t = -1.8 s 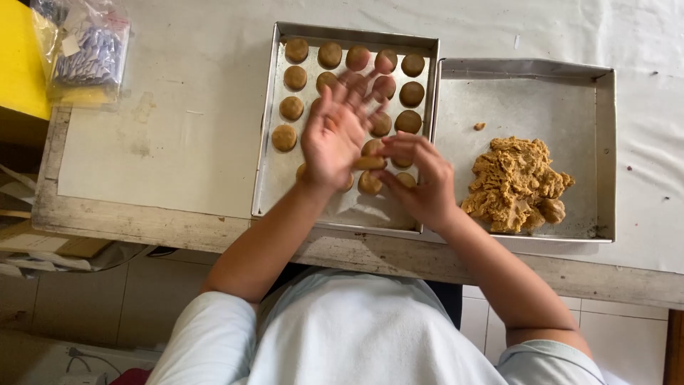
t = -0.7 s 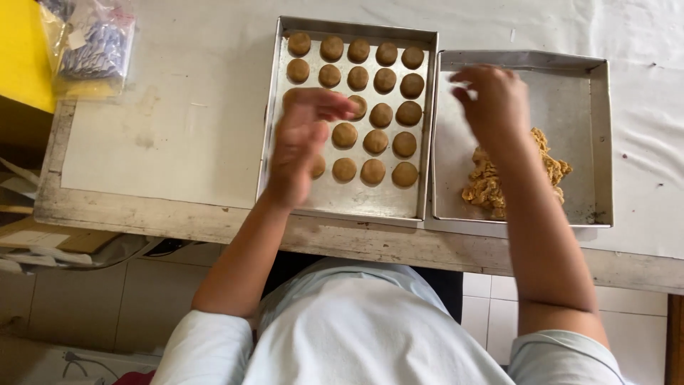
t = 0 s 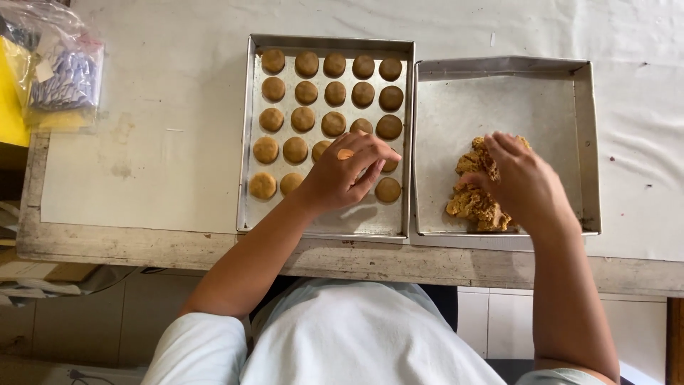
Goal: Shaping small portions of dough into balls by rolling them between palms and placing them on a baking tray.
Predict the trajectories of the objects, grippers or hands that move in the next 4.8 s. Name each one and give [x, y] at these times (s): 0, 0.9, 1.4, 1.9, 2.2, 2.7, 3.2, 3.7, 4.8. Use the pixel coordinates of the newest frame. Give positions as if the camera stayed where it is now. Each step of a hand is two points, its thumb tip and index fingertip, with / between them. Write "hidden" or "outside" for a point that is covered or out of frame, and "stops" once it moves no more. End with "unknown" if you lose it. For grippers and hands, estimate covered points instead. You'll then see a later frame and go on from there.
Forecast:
small dough ball: hidden hidden hidden hidden [480, 132] [499, 94] [490, 97] [476, 111] [506, 83]
left hand: [382, 161]/[399, 161] [380, 163]/[394, 164] [378, 166]/[391, 165] [386, 179]/[403, 176] [382, 175]/[397, 176] [381, 173]/[396, 170] [380, 172]/[397, 168] [377, 171]/[391, 173] [377, 168]/[390, 163]
right hand: [467, 176]/[486, 142] [497, 147]/[483, 144] [453, 181]/[473, 138] [468, 156]/[471, 144] [481, 134]/[478, 129] [491, 104]/[484, 82] [481, 106]/[472, 97] [471, 124]/[472, 105] [519, 76]/[502, 65]

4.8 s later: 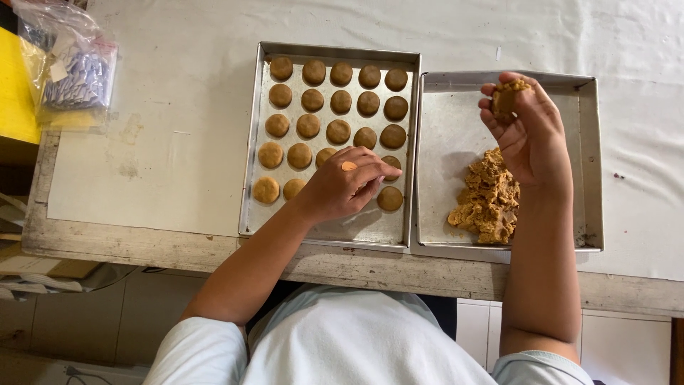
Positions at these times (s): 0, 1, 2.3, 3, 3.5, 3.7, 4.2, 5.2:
small dough ball: [509, 97] [516, 106] [523, 108] [522, 110] [525, 105] [525, 101] [529, 100] [522, 108]
right hand: [521, 91]/[505, 80] [518, 96]/[504, 92] [520, 97]/[517, 97] [559, 85]/[522, 89] [521, 99]/[530, 93] [520, 100]/[524, 86] [517, 108]/[527, 91] [519, 99]/[510, 94]

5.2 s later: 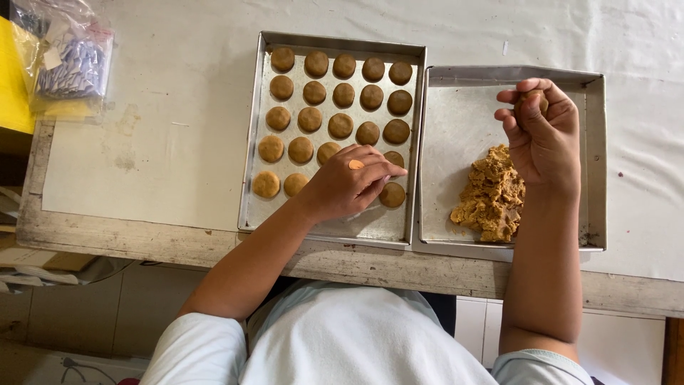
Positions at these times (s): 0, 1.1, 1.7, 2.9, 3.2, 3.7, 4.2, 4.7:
metal baking tray of dough rounds: [335, 137] [335, 137] [335, 137] [335, 137] [335, 137] [335, 137] [335, 142] [389, 135]
metal tray holding loose dough: [515, 157] [515, 157] [512, 154] [534, 154] [518, 134] [341, 119] [342, 121] [403, 120]
mound of crumbly brown dough: [494, 195] [494, 195] [494, 195] [525, 195] [510, 185] [360, 156] [359, 153] [415, 156]
small dough ball: [531, 104] hidden hidden [651, 183] [658, 162] hidden hidden hidden
left hand: [385, 177]/[403, 173] [431, 273]/[430, 269] [433, 218]/[416, 209] [441, 209]/[427, 212] [410, 217]/[395, 224] [287, 224]/[277, 243] [253, 196]/[241, 184] [300, 182]/[300, 179]
right hand: [529, 94]/[520, 90] [539, 112]/[530, 133] [599, 159]/[605, 169] [630, 162]/[631, 183] [634, 140]/[635, 155] [433, 72]/[442, 83] [433, 79]/[439, 98] [509, 88]/[511, 101]

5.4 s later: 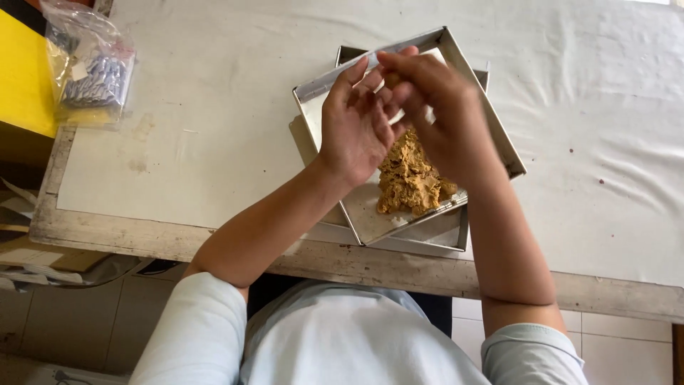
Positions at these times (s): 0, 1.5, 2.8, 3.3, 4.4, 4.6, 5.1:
left hand: [367, 61]/[410, 51] [407, 87]/[420, 78] [406, 90]/[425, 81] [396, 79]/[431, 109] [344, 219]/[342, 108] [364, 174]/[399, 100] [410, 224]/[392, 189]
right hand: [403, 87]/[383, 57] [454, 141]/[441, 121] [424, 109]/[444, 61] [416, 104]/[422, 93] [327, 281]/[287, 191] [325, 289]/[285, 197] [391, 232]/[383, 89]

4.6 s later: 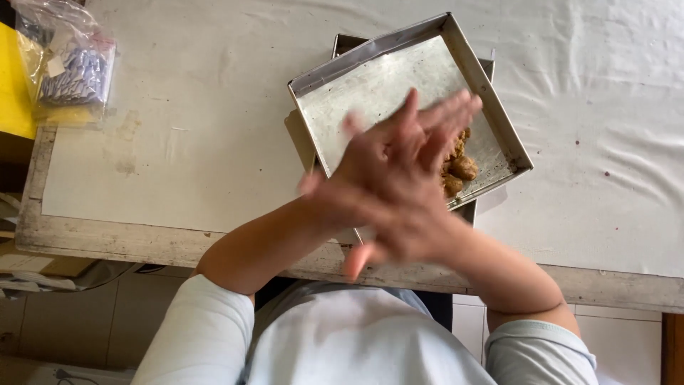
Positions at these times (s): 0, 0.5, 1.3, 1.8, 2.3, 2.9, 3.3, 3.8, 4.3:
small dough ball: hidden hidden hidden hidden [401, 162] [445, 124] [441, 121] [437, 115] [430, 113]
left hand: [373, 184]/[412, 106] [422, 236]/[401, 196] [374, 190]/[430, 109] [402, 162]/[441, 151] [411, 98]/[456, 97] [440, 134]/[458, 87] [442, 136]/[450, 99] [440, 135]/[451, 97] [432, 122]/[445, 92]
right hand: [334, 307]/[289, 210] [405, 252]/[397, 96] [382, 316]/[333, 184] [386, 315]/[349, 166] [421, 169]/[420, 120] [432, 139]/[456, 106] [433, 128]/[460, 107] [461, 113]/[472, 109] [499, 113]/[492, 113]

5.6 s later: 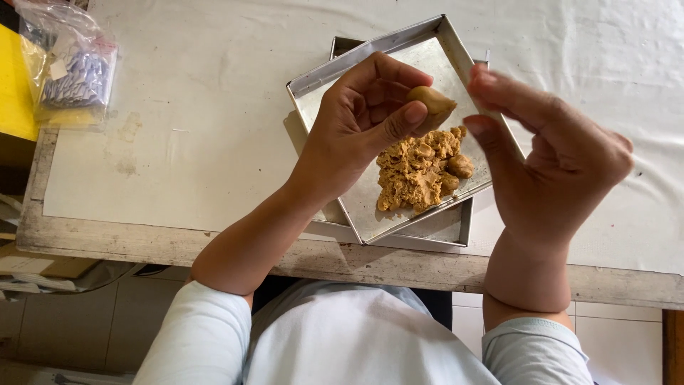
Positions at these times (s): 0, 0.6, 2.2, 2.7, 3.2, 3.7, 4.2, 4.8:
left hand: [422, 115]/[426, 89] [366, 64]/[417, 69] [386, 134]/[427, 99] [412, 192]/[428, 169] [365, 141]/[430, 128] [357, 188]/[410, 141] [369, 131]/[433, 124] [340, 177]/[408, 138]
right hand: [458, 109]/[479, 86] [415, 125]/[430, 107] [351, 272]/[329, 153] [380, 273]/[364, 122] [335, 310]/[297, 200] [365, 332]/[332, 195] [346, 304]/[312, 193] [323, 329]/[283, 224]

